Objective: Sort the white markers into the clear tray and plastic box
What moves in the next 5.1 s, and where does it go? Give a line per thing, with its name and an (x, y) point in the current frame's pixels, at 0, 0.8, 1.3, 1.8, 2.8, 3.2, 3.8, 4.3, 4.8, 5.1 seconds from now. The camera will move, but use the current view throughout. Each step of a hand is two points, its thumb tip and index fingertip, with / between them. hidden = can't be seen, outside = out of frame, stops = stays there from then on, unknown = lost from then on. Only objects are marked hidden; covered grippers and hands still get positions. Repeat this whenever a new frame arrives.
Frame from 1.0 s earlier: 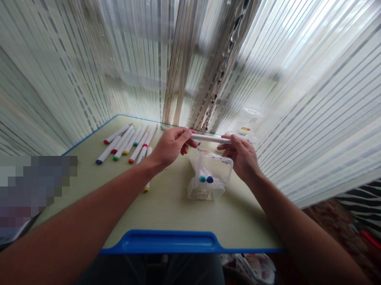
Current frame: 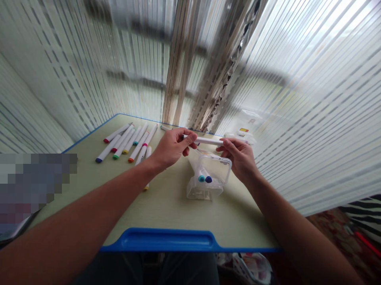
left hand: (203, 135)/(197, 140) (195, 134)/(198, 140) (206, 144)/(199, 144) (190, 131)/(196, 136) (203, 147)/(197, 145) (197, 140)/(199, 141) (201, 141)/(200, 138) (191, 134)/(199, 137) (194, 137)/(198, 139) (203, 145)/(199, 143)

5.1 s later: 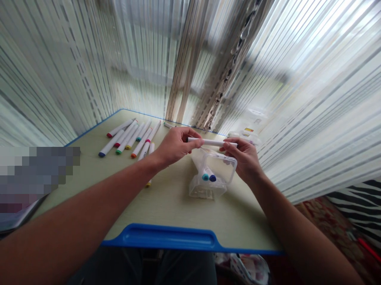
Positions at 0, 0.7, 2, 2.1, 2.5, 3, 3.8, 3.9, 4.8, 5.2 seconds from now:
left hand: (207, 143)/(202, 141) (198, 134)/(202, 137) (192, 131)/(200, 134) (192, 131)/(199, 135) (205, 137)/(201, 140) (206, 144)/(203, 141) (198, 134)/(201, 137) (201, 136)/(202, 140) (193, 131)/(200, 134) (194, 130)/(200, 136)
right hand: (223, 144)/(224, 143) (230, 137)/(224, 138) (235, 135)/(226, 138) (233, 136)/(226, 138) (227, 139)/(226, 140) (224, 142)/(224, 144) (226, 139)/(223, 142) (224, 141)/(223, 142) (228, 138)/(222, 139) (232, 136)/(224, 139)

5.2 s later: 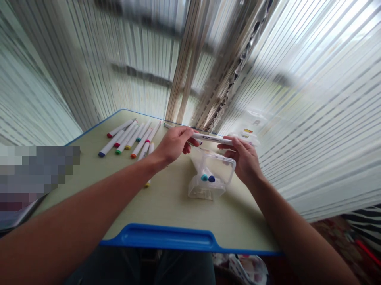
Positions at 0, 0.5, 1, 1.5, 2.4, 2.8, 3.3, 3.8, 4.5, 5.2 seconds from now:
left hand: (193, 131)/(200, 136) (206, 143)/(200, 141) (198, 136)/(200, 137) (192, 131)/(199, 134) (204, 141)/(201, 141) (194, 133)/(199, 136) (202, 138)/(200, 139) (201, 139)/(201, 138) (195, 134)/(198, 136) (202, 141)/(200, 139)
right hand: (231, 137)/(223, 139) (222, 145)/(223, 144) (225, 141)/(223, 143) (230, 139)/(224, 139) (225, 142)/(224, 143) (229, 138)/(222, 141) (228, 139)/(223, 143) (224, 143)/(224, 142) stops

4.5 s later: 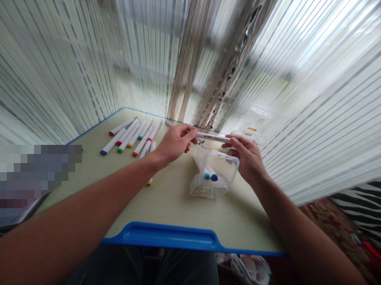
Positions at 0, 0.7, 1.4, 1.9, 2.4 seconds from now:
left hand: (197, 132)/(200, 135) (204, 139)/(202, 137) stops

